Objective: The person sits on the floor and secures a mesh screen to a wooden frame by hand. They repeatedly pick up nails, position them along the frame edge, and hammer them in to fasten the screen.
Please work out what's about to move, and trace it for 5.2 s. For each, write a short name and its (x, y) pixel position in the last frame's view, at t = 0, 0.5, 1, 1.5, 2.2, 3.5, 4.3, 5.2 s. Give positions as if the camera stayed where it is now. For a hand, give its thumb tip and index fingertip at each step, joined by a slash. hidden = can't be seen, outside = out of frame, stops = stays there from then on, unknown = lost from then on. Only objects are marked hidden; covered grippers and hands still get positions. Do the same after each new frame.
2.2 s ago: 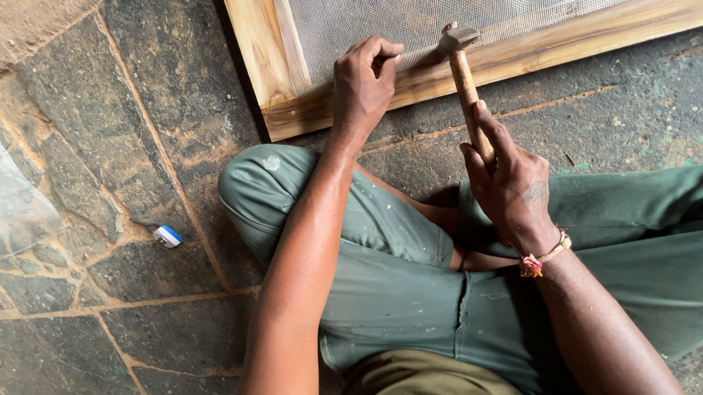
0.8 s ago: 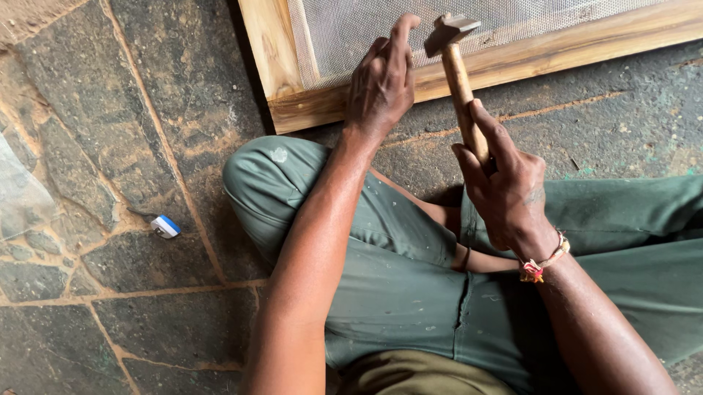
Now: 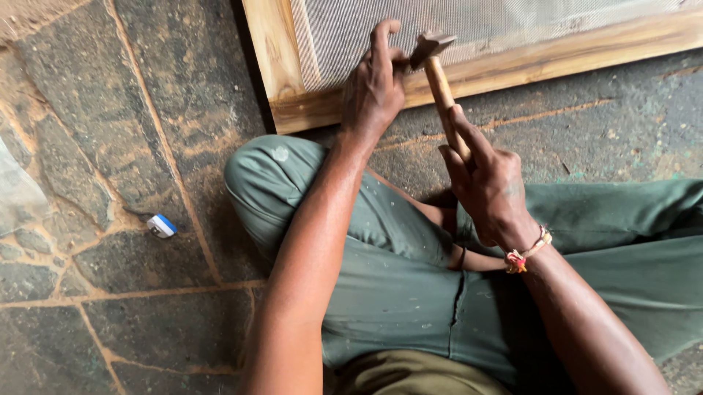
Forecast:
wooden-handled hammer: (447, 108) (454, 97) (436, 110) (433, 115) (573, 167) (535, 98) (531, 90) (475, 230)
wooden frame with mesh screen: (445, 35) (445, 35) (445, 35) (445, 35) outside outside outside outside
left hand: (401, 55)/(392, 22) (373, 70)/(351, 66) (370, 67)/(347, 61) (368, 69)/(343, 62) (340, 47)/(256, 54) (401, 58)/(313, 42) (401, 60)/(316, 45) (382, 66)/(294, 43)
right hand: (444, 152)/(456, 112) (443, 146)/(461, 108) (437, 152)/(452, 118) (434, 157)/(449, 118) (578, 154)/(586, 127) (524, 133)/(549, 83) (516, 136)/(530, 99) outside

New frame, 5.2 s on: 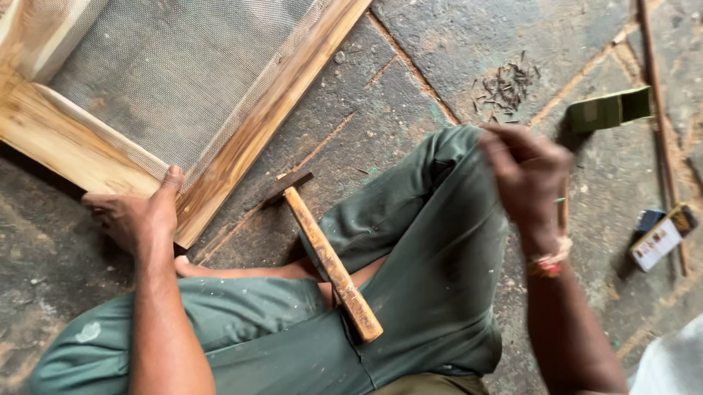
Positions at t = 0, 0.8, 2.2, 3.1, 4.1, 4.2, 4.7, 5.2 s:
wooden-handled hammer: (327, 255) (327, 255) (327, 255) (327, 255) (327, 255) (327, 255) (327, 255) (325, 240)
wooden frame with mesh screen: (170, 88) (185, 116) stops
left hand: (183, 171)/(81, 199) (180, 147)/(138, 140) (175, 174)/(174, 176) (191, 168)/(188, 169) (194, 168)/(188, 173) stops
right hand: (472, 141)/(476, 131) (365, 169)/(372, 165) (226, 210)/(199, 164) (231, 211)/(200, 167) (235, 212)/(200, 167) (234, 211)/(200, 167) (237, 215)/(206, 169) (307, 236)/(313, 194)

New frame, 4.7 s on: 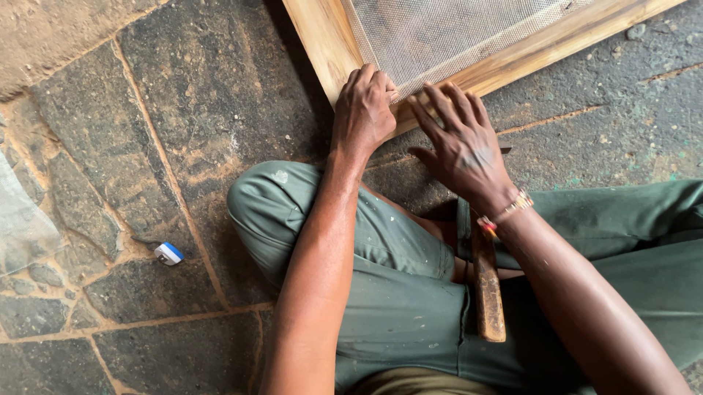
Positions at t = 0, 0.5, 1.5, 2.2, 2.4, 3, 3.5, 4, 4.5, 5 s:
wooden-handled hammer: (483, 244) (480, 225) (434, 122) (444, 137) (443, 126) (449, 97) (444, 106) (442, 116) (416, 115) (397, 121)
wooden frame with mesh screen: (450, 33) (450, 33) (450, 33) (466, 25) (466, 19) (461, 23) (467, 21) (467, 19) (464, 21) (478, 13)
left hand: (389, 92)/(386, 95) (390, 89)/(385, 93) (382, 89)/(388, 87) (326, 24)/(262, 23) (352, 20)/(279, 16) (372, 23)/(299, 18) (372, 21)/(301, 19) stops
right hand: (411, 153)/(417, 96) (458, 208)/(487, 173) (440, 165)/(445, 124) (447, 172)/(466, 126) (449, 170)/(470, 124) (458, 155)/(475, 115) (461, 160)/(478, 117) (460, 164)/(476, 115) (454, 166)/(462, 123) (456, 165)/(448, 128)

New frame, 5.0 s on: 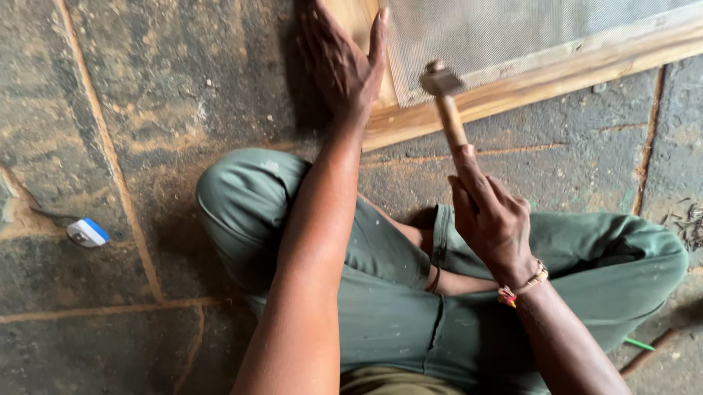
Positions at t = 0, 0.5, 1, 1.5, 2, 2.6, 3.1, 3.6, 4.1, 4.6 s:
wooden-handled hammer: (454, 134) (492, 237) (515, 245) stops
wooden frame with mesh screen: (505, 42) outside outside outside outside (470, 18) (461, 29) (446, 19) outside outside
left hand: (385, 14)/outside outside outside outside (360, 38)/(327, 49) (371, 42)/(364, 51) (407, 77)/(411, 48) (430, 140)/(458, 104) (437, 158)/(477, 108) (423, 156)/(458, 107)
right hand: (452, 179)/(456, 144) (485, 233)/(493, 207) (473, 115)/(492, 102) (499, 100)/(506, 89) (579, 57)/(594, 23) (456, 154)/(491, 103) (463, 156)/(487, 109) (527, 176)/(574, 131) (690, 265)/(697, 259) (663, 248)/(666, 245)

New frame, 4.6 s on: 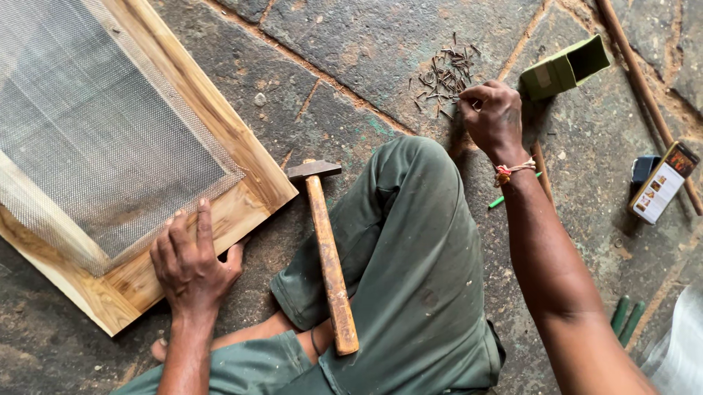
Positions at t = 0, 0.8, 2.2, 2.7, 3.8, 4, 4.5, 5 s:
wooden-handled hammer: (328, 255) (328, 255) (328, 255) (326, 249) (290, 200) (266, 202) (259, 204) (259, 204)
left hand: (236, 245)/(201, 204) (241, 247)/(204, 204) (219, 190)/(227, 193) (220, 177)/(223, 177) (228, 178)/(228, 181) (228, 179)/(226, 181) (228, 179)/(223, 181) (199, 190)/(195, 178)
right hand: (463, 99)/(462, 95) (469, 94)/(472, 96) (291, 234)/(293, 210) (302, 232)/(302, 196) (293, 236)/(285, 175) (289, 239)/(267, 195) (285, 239)/(263, 204) (287, 237)/(264, 202)

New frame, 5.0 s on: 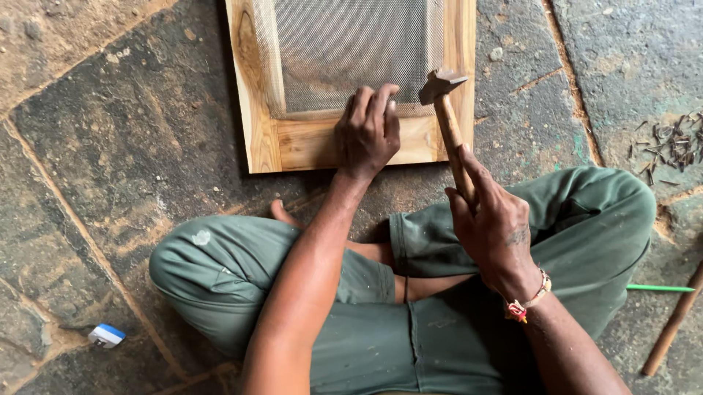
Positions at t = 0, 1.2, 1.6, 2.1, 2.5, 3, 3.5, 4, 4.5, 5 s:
wooden-handled hammer: (455, 148) (466, 151) (465, 152) (460, 147) (455, 139) (459, 145) (465, 138) stops
left hand: (390, 104)/(394, 91) (407, 100)/(407, 98) (409, 101)/(411, 95) (413, 99)/(410, 88) (410, 103)/(406, 87) (412, 115)/(401, 90) (410, 100)/(404, 82) (407, 96)/(406, 97) (409, 100)/(405, 103) (405, 99)/(403, 106)
right hand: (451, 191)/(465, 149) (457, 191)/(479, 147) (454, 192)/(476, 147) (452, 190)/(471, 144) (454, 185)/(463, 144) (456, 188)/(466, 147) (459, 182)/(475, 138) stops

